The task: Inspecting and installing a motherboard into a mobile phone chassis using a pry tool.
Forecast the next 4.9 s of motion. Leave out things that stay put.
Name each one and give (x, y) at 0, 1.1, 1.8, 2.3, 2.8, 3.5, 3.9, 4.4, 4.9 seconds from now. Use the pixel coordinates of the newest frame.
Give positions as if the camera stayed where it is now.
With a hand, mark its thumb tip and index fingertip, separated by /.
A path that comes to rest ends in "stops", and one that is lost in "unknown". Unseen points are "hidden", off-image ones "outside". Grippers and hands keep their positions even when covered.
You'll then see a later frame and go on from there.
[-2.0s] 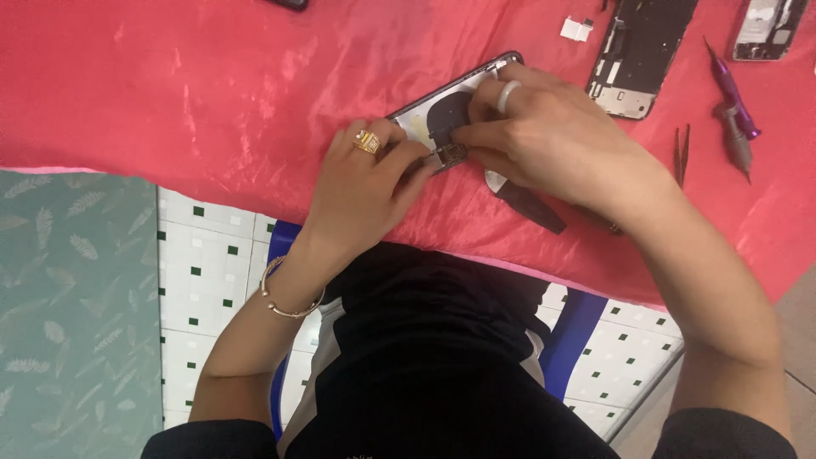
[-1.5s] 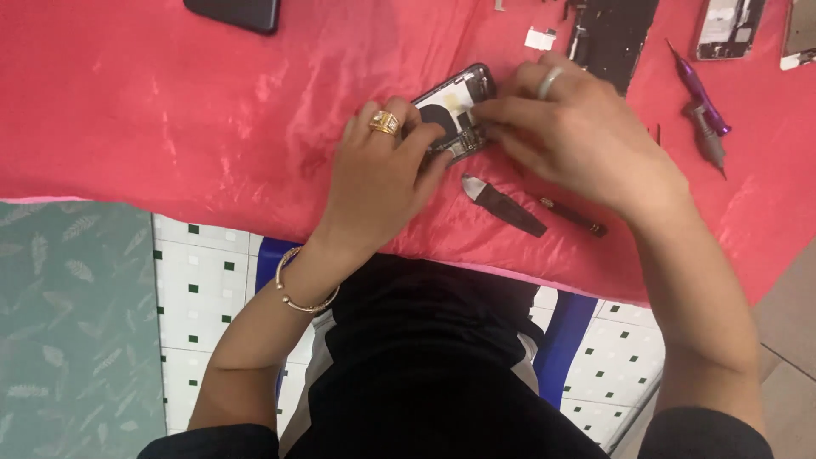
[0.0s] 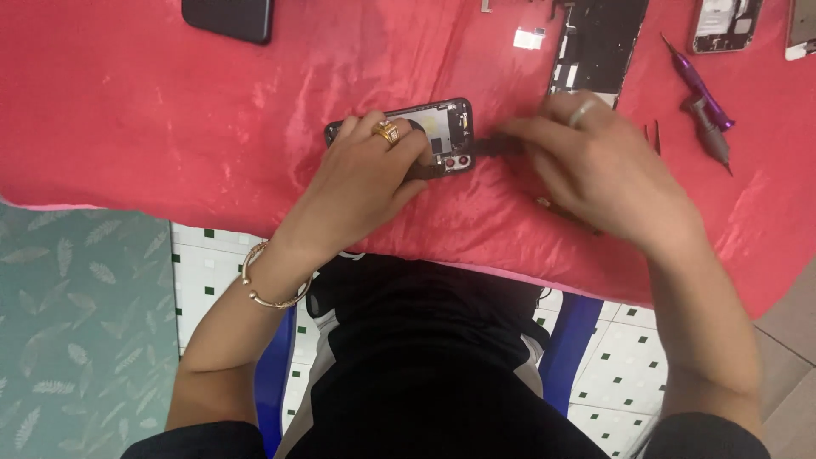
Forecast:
open phone chassis with black charging coil: (400, 140) (396, 147) (388, 148) (383, 150) (388, 150) (388, 150) (395, 146) (402, 140) (400, 140)
black-handled metal pry tool: (507, 145) (493, 162) (471, 188) (457, 204) stops
phone motherboard: (421, 167) (406, 170) (394, 171) (390, 167) (402, 168) stops
left hand: (422, 183)/(417, 164) (388, 151)/(381, 151) (338, 197)/(334, 136) (340, 199)/(335, 138) (341, 197)/(335, 138) (340, 198)/(334, 140) (347, 193)/(341, 135) (349, 184)/(347, 130) (349, 183)/(346, 129)
right hand: (528, 147)/(499, 122) (505, 160)/(495, 154) (416, 182)/(399, 157) (405, 174)/(398, 165) (410, 188)/(410, 157) (412, 188)/(404, 158) (425, 180)/(416, 154) stops

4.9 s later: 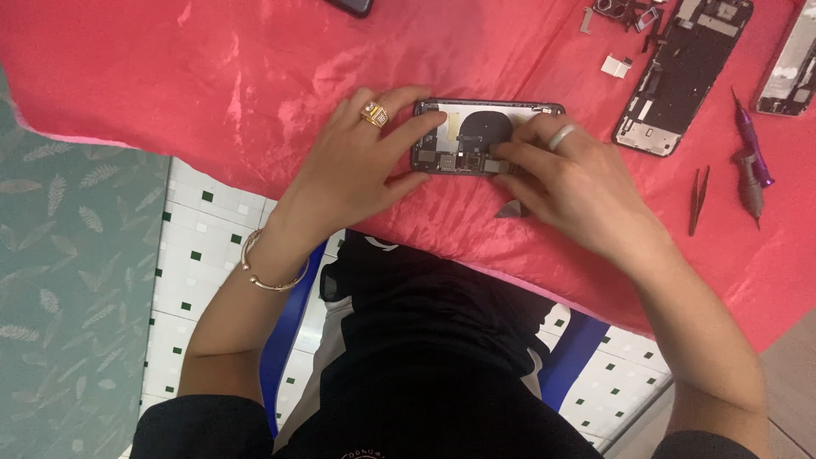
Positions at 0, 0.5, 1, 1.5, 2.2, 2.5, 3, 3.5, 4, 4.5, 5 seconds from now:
left hand: (422, 171)/(437, 117) (424, 173)/(436, 117) (421, 172)/(435, 118) (423, 174)/(435, 118) (420, 173)/(437, 117) (422, 172)/(436, 119) (456, 173)/(478, 159) (466, 165)/(475, 161) stops
right hand: (500, 178)/(497, 149) (500, 176)/(495, 149) (497, 175)/(495, 147) (496, 177)/(492, 147) (497, 179)/(493, 150) (499, 176)/(498, 147) (505, 181)/(503, 154) (511, 178)/(508, 153) (518, 163)/(515, 157) (523, 161)/(514, 157) (509, 184)/(500, 157)

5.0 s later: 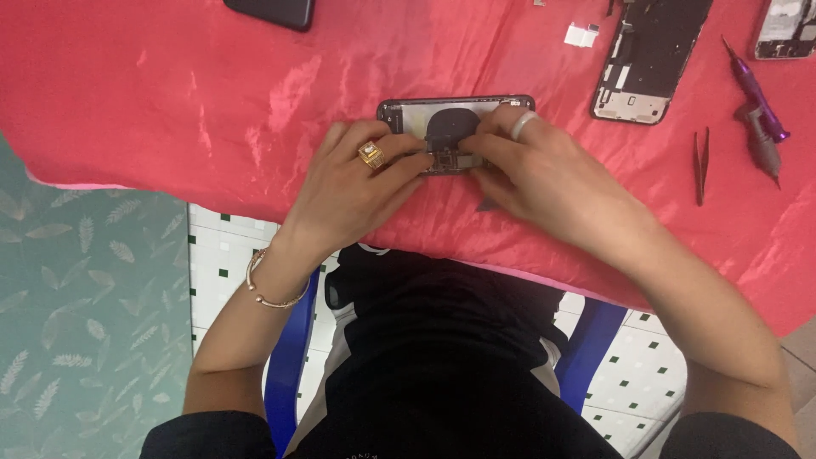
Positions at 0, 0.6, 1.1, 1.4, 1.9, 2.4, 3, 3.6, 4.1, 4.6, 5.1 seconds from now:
left hand: (426, 166)/(428, 159) (429, 165)/(431, 157) (428, 166)/(430, 158) (428, 167)/(429, 161) (423, 166)/(423, 160) (421, 165)/(423, 158) (422, 166)/(424, 159) (421, 167)/(426, 151) (416, 163)/(411, 142) (416, 164)/(405, 150) (415, 164)/(404, 154)

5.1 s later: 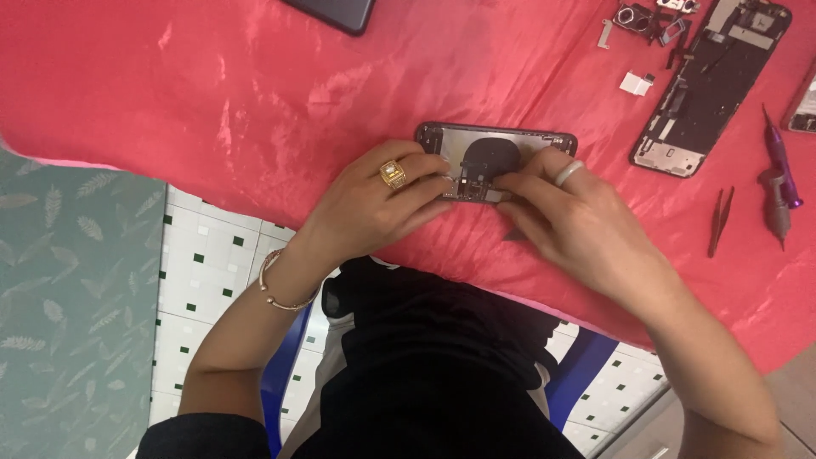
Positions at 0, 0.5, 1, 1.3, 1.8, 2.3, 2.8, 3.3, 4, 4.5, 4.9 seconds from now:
phone motherboard: (482, 191) (482, 193) (483, 192) (483, 192) (482, 192) (482, 192) (484, 196) (485, 200) (486, 202) (498, 196) (508, 201)
left hand: (455, 195)/(445, 184) (456, 194)/(447, 188) (458, 198)/(449, 183) (456, 196)/(450, 184) (456, 195)/(447, 182) (456, 196)/(450, 186) (452, 194)/(444, 194) (456, 191)/(440, 184) (461, 192)/(443, 177) (504, 200)/(491, 183) (506, 202)/(506, 193)
right hand: (502, 212)/(498, 184) (500, 213)/(494, 186) (502, 207)/(495, 183) (502, 203)/(494, 183) (500, 205)/(495, 184) (501, 206)/(491, 180) (502, 210)/(492, 187) (505, 215)/(494, 200) (507, 216)/(497, 194) (502, 215)/(510, 176) (509, 210)/(515, 181)

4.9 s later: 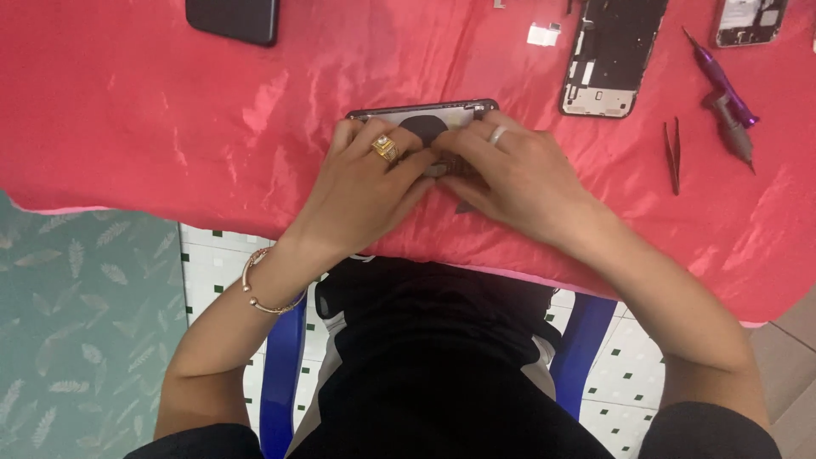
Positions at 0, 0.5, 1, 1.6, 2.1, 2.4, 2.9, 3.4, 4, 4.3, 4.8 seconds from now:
open phone chassis with black charging coil: (425, 142) (420, 143) (412, 148) (400, 140) (399, 142) (398, 142) (400, 143) (401, 144) (400, 143) stops
black-handled metal pry tool: (468, 207) (468, 207) (491, 197) (496, 184) (449, 135) (437, 140) (432, 146) (447, 130) (464, 128) (467, 129) (456, 135)
phone motherboard: (440, 167) (438, 170) (431, 175) (413, 175) (414, 178) (413, 177) (414, 177) (412, 174) (413, 165) (410, 165) (406, 167)
left hand: (436, 168)/(433, 159) (429, 169)/(430, 160) (418, 175)/(425, 162) (402, 173)/(405, 160) (398, 171)/(403, 163) (400, 171)/(404, 163) (402, 171)/(404, 162) (408, 171)/(407, 159) (405, 165)/(402, 151) (402, 165)/(401, 155) (398, 166)/(396, 157)
right hand: (446, 176)/(442, 146) (484, 180)/(496, 165) (515, 198)/(509, 179) (508, 208)/(502, 171) (475, 127)/(466, 118) (459, 131)/(450, 129) (454, 131)/(445, 129) (476, 113)/(464, 106) (499, 122)/(475, 110) (498, 136)/(483, 115) (477, 136)/(457, 117)

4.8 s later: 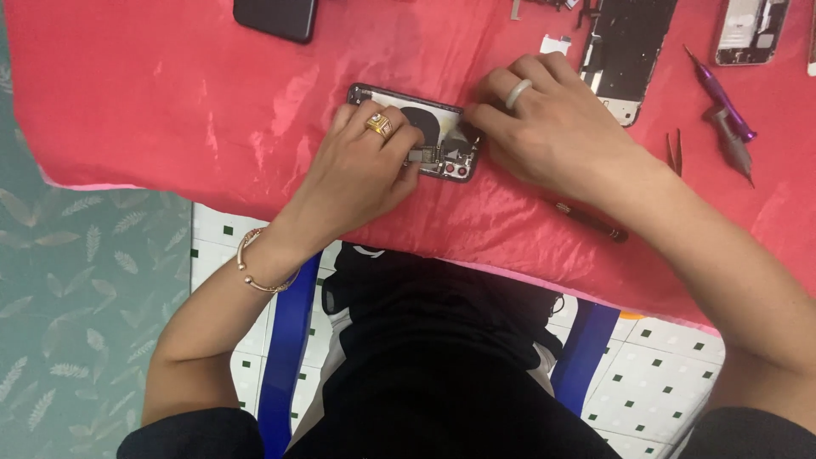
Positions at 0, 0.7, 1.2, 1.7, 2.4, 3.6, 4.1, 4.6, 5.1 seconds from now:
black-handled metal pry tool: (469, 133) (472, 132) (486, 126) (497, 126) (501, 127) (508, 126) (525, 120) (532, 113) (555, 107)
left hand: (414, 155)/(413, 145) (413, 153)/(417, 142) (412, 160)/(417, 157) (424, 169)/(421, 155) (426, 166)/(424, 140) (418, 157)/(422, 144) (411, 156)/(421, 149) (413, 158)/(421, 150) (366, 147)/(365, 130)
right hand: (490, 130)/(472, 111) (491, 136)/(472, 109) (508, 129)/(484, 109) (518, 131)/(494, 107) (520, 133)/(493, 108) (527, 129)/(500, 105) (541, 124)/(520, 102) (561, 116)/(538, 96) (433, 166)/(432, 141)

